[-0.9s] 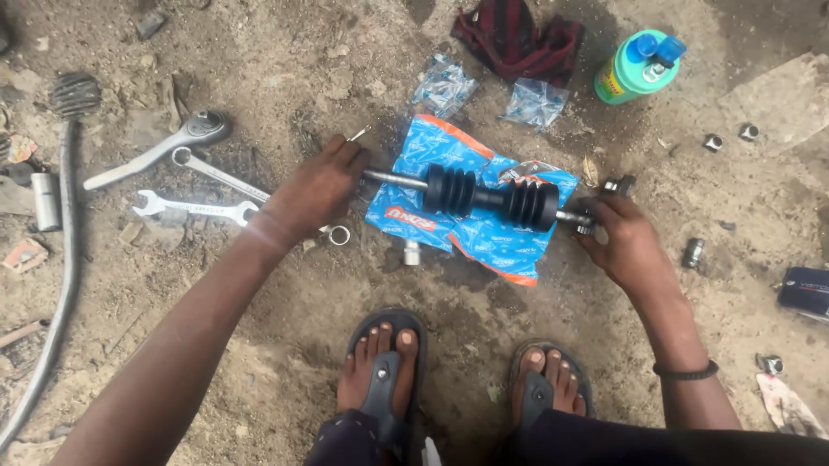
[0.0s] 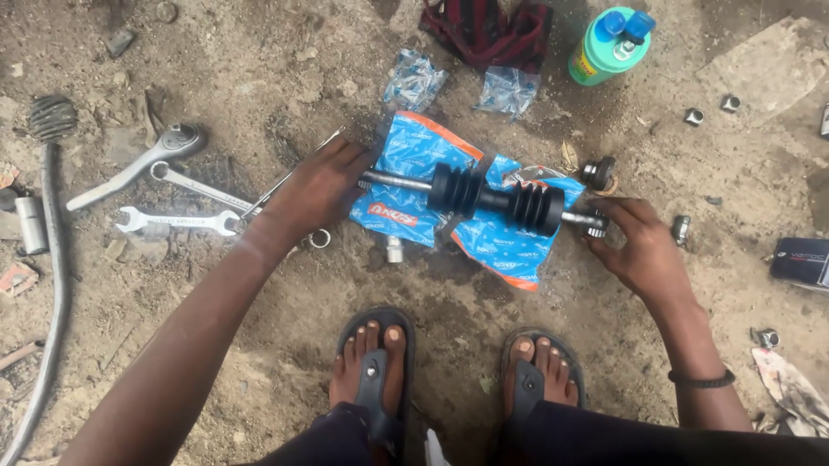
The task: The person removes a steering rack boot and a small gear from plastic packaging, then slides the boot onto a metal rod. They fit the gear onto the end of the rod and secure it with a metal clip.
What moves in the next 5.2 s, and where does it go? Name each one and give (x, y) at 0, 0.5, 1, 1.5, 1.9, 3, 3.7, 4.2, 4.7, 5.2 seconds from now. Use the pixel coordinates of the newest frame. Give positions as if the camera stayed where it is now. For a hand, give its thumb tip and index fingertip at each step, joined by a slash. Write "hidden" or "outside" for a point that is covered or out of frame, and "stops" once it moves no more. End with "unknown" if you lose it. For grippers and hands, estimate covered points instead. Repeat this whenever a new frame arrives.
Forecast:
round black metal joint cup: (597, 172) (597, 172) (597, 172) (597, 172) (597, 172) (597, 172) (624, 182) (717, 173) (695, 156) (741, 164)
small square metal slider block: hidden hidden (683, 320) (683, 320) (683, 320) (683, 320) (683, 320) (683, 320) (690, 313) (754, 208)
left hand: (355, 191)/(375, 147) (349, 192)/(335, 145) (600, 345)/(611, 263) (571, 367)/(580, 334) (491, 269)/(489, 257) (653, 180)/(655, 151) (608, 199)/(630, 166) (687, 195)/(712, 155) (661, 182)/(693, 129) (673, 187)/(686, 145)
right hand: (589, 243)/(594, 203) (645, 261)/(705, 229) (654, 274)/(547, 239) outside (671, 299)/(669, 279) (536, 358)/(541, 351) (528, 357)/(532, 350) (614, 356)/(623, 347) (678, 318)/(698, 320) (729, 230)/(754, 216)

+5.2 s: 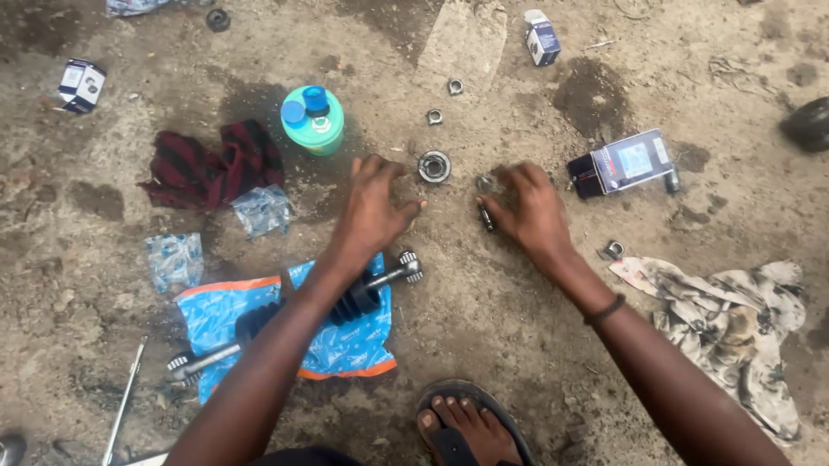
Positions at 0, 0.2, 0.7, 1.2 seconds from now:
small square metal slider block: (614, 249) (612, 248) (608, 245) (503, 193)
left hand: (419, 207)/(403, 171) (417, 201)/(408, 176) (487, 184)/(492, 175) (446, 123)/(450, 124)
right hand: (490, 204)/(500, 181) (533, 206)/(545, 188) (608, 251)/(615, 235) (511, 228)/(521, 208)

